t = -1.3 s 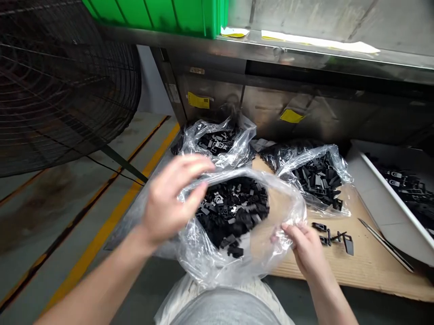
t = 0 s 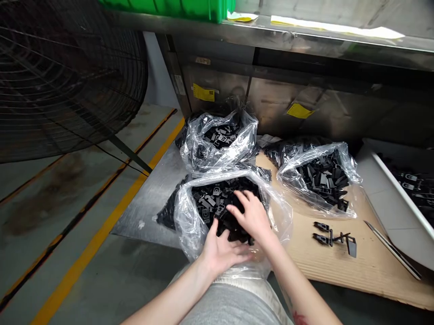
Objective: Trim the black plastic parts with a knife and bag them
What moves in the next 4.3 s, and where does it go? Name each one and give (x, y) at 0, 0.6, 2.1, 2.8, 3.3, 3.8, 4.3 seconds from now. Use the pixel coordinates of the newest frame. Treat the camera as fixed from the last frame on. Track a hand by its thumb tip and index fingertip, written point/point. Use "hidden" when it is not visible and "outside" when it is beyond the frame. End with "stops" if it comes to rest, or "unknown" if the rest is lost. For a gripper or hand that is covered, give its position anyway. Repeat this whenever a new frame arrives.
clear plastic bag of black clips: (231, 217) (231, 217) (231, 217) (231, 217) (235, 218) (230, 218) (234, 226)
handful of black plastic clips: (233, 226) (230, 224) (219, 139) hidden hidden hidden hidden
left hand: (218, 215)/(238, 222) (224, 211)/(238, 214) (215, 125)/(223, 127) (196, 123)/(200, 119) (195, 202)/(188, 187) (195, 205)/(192, 187) (198, 214)/(182, 188)
right hand: (229, 204)/(233, 190) (229, 223)/(229, 211) (233, 125)/(228, 124) (264, 144)/(261, 140) (288, 222)/(293, 209) (237, 221)/(238, 205) (261, 247)/(261, 236)

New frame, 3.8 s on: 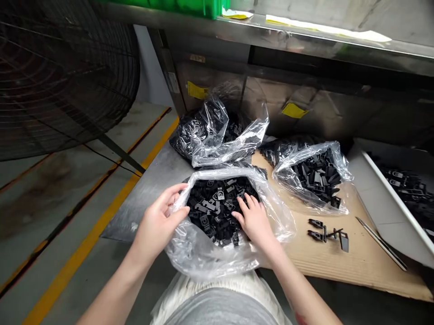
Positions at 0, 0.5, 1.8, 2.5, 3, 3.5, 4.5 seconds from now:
clear plastic bag of black clips: (227, 218) (231, 227) (227, 237) (229, 235) (229, 226) (229, 218) (224, 219)
left hand: (190, 205)/(188, 187) (194, 215)/(177, 189) (173, 254)/(179, 214) (186, 239)/(192, 217) (224, 236)/(219, 231) (219, 205)/(223, 216) (222, 207)/(225, 216)
right hand: (234, 221)/(235, 204) (258, 247)/(258, 235) (228, 256)/(221, 250) (270, 239)/(267, 227) (290, 237)/(294, 228) (282, 226)/(281, 220) (246, 205)/(249, 195)

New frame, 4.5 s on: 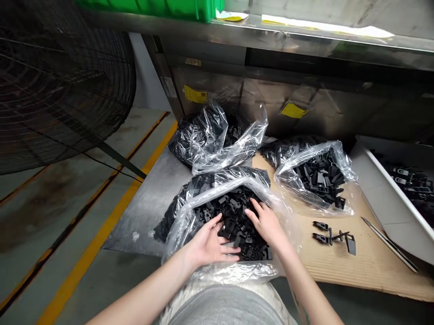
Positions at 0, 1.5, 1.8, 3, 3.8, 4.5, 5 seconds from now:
handful of black plastic clips: hidden (230, 217) (230, 120) hidden hidden hidden hidden
left hand: (224, 213)/(227, 222) (232, 202)/(236, 204) (231, 112)/(239, 113) (249, 243)/(253, 241) (239, 239)/(225, 230) (225, 221)/(235, 223) (233, 220)/(246, 232)
right hand: (248, 209)/(251, 199) (232, 215)/(226, 203) (228, 114)/(225, 113) (287, 238)/(282, 227) (246, 197)/(249, 186) (254, 211)/(255, 203) (244, 228)/(247, 215)

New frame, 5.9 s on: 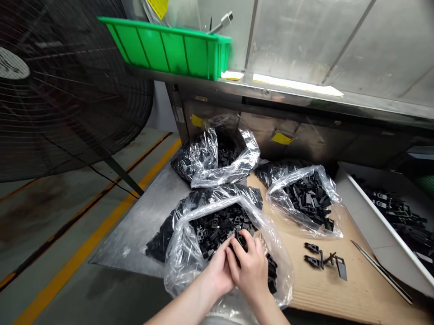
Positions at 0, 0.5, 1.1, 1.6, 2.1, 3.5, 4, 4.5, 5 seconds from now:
handful of black plastic clips: (238, 246) (221, 139) hidden hidden hidden hidden hidden hidden hidden
right hand: (232, 249)/(229, 239) (218, 137)/(217, 135) (255, 180)/(252, 175) (258, 226)/(252, 213) (249, 260)/(246, 250) (194, 266)/(185, 250) (225, 246)/(221, 236) (231, 246)/(228, 234) (234, 249)/(232, 234)

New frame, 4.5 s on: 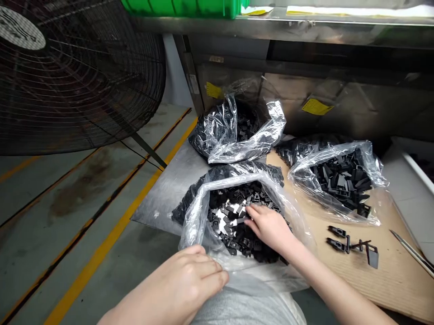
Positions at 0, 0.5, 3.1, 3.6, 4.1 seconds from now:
clear plastic bag of black clips: (243, 226) (246, 227) (253, 215) stops
left hand: (226, 280)/(240, 292) (242, 263)/(249, 268) (294, 167)/(294, 163) unknown
right hand: (246, 219)/(244, 208) (249, 222)/(248, 208) (252, 199)/(256, 194) (255, 183)/(258, 176) (256, 227)/(254, 211)

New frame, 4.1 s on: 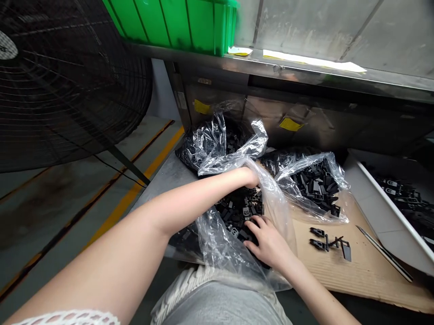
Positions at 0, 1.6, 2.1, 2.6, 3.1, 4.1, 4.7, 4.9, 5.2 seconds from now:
clear plastic bag of black clips: (243, 226) hidden (239, 240) (243, 244) (237, 244) (237, 246) (250, 242) (251, 244) (250, 246)
right hand: (248, 238)/(246, 222) (229, 237)/(228, 231) (201, 257)/(195, 243) (205, 252)/(199, 240) (231, 249)/(224, 242) (224, 225)/(222, 218) (211, 267)/(208, 257) (236, 279)/(226, 274) (294, 237)/(296, 224)

